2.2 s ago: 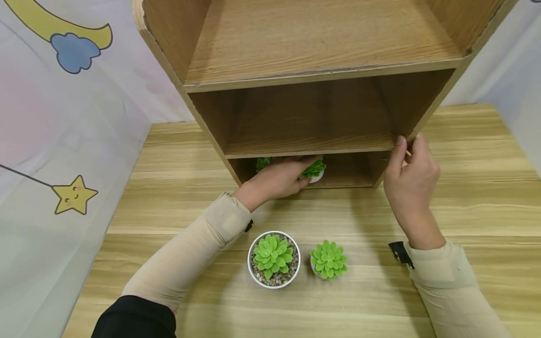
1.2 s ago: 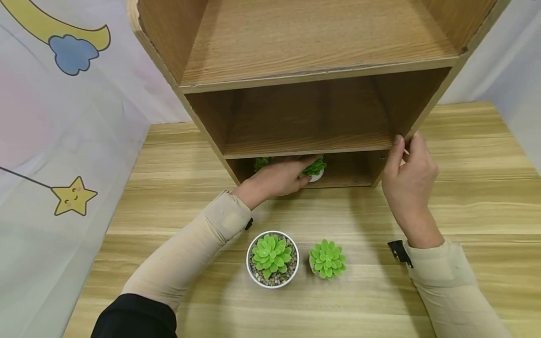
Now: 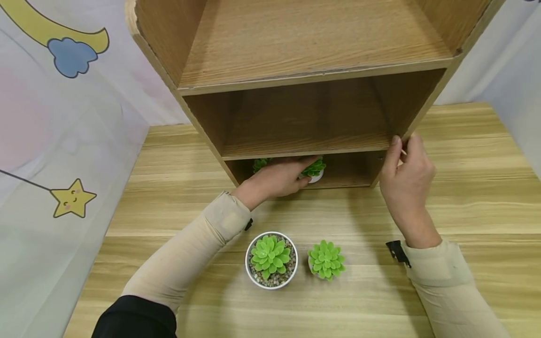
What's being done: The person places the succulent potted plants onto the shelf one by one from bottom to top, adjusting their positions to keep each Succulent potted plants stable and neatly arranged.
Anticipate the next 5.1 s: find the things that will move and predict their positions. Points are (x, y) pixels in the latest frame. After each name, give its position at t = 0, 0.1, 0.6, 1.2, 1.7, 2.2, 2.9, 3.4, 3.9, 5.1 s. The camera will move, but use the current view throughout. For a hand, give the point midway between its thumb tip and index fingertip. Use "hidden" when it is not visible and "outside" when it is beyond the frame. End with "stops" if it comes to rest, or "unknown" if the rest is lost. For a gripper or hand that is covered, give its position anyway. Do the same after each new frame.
left hand: (312, 167) (312, 168) (312, 168) (312, 168) (313, 167) (312, 169) (313, 171) (310, 176) (313, 182) (314, 198)

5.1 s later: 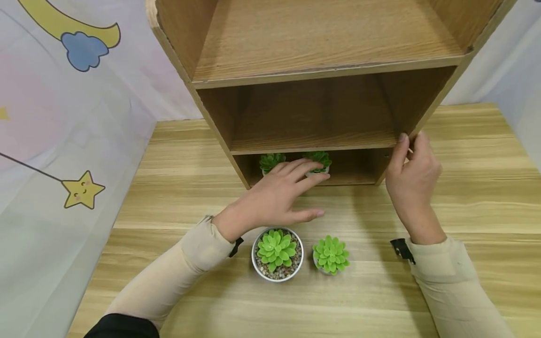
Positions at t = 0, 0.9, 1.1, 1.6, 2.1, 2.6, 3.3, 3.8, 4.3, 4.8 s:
left hand: (321, 194) (317, 203) (316, 204) (316, 207) (315, 210) (312, 216) (313, 226) (314, 231) (311, 236) (310, 237)

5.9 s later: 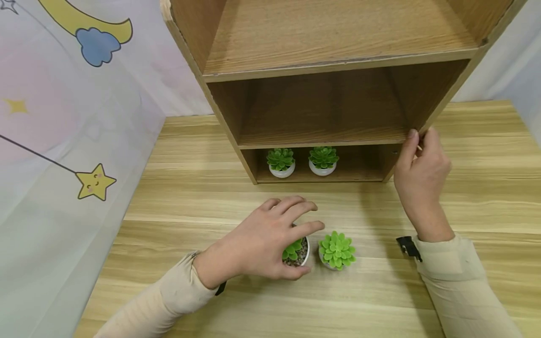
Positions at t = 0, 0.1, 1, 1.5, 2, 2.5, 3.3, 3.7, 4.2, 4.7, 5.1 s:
left hand: (311, 244) (310, 245) (305, 248) (304, 251) (303, 255) (301, 257) (296, 258) (296, 258) (296, 257) (294, 253) (294, 251)

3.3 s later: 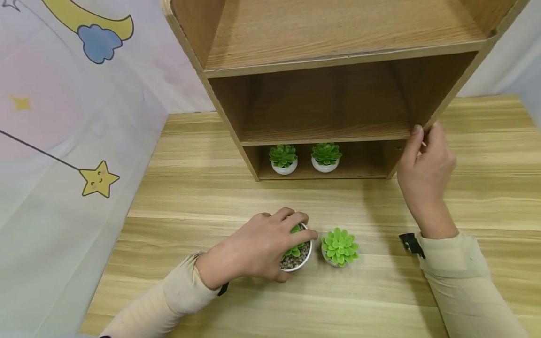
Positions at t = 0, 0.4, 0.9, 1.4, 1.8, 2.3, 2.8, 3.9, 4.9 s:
succulent in large white pot with pebbles: (288, 244) (288, 244) (289, 243) (287, 240) (286, 238) (285, 233) (286, 228) (291, 219) (304, 208)
left hand: (298, 255) (298, 255) (298, 254) (296, 250) (296, 248) (295, 241) (298, 234) (303, 226) (314, 214)

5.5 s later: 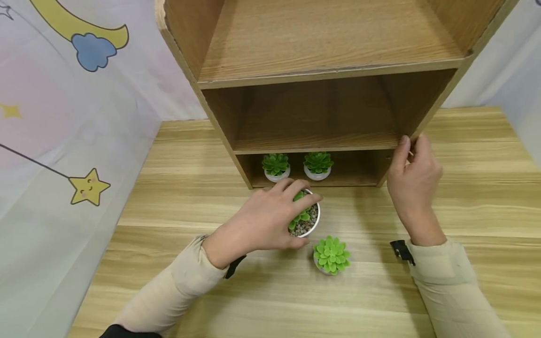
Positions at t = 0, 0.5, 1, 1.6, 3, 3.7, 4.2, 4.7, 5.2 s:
succulent in large white pot with pebbles: (298, 212) (300, 210) (304, 207) (312, 202) (325, 196) (330, 195) (335, 194) (338, 193) (340, 191)
left hand: (309, 218) (309, 217) (313, 214) (321, 210) (333, 205) (339, 203) (343, 203) (345, 202) (347, 199)

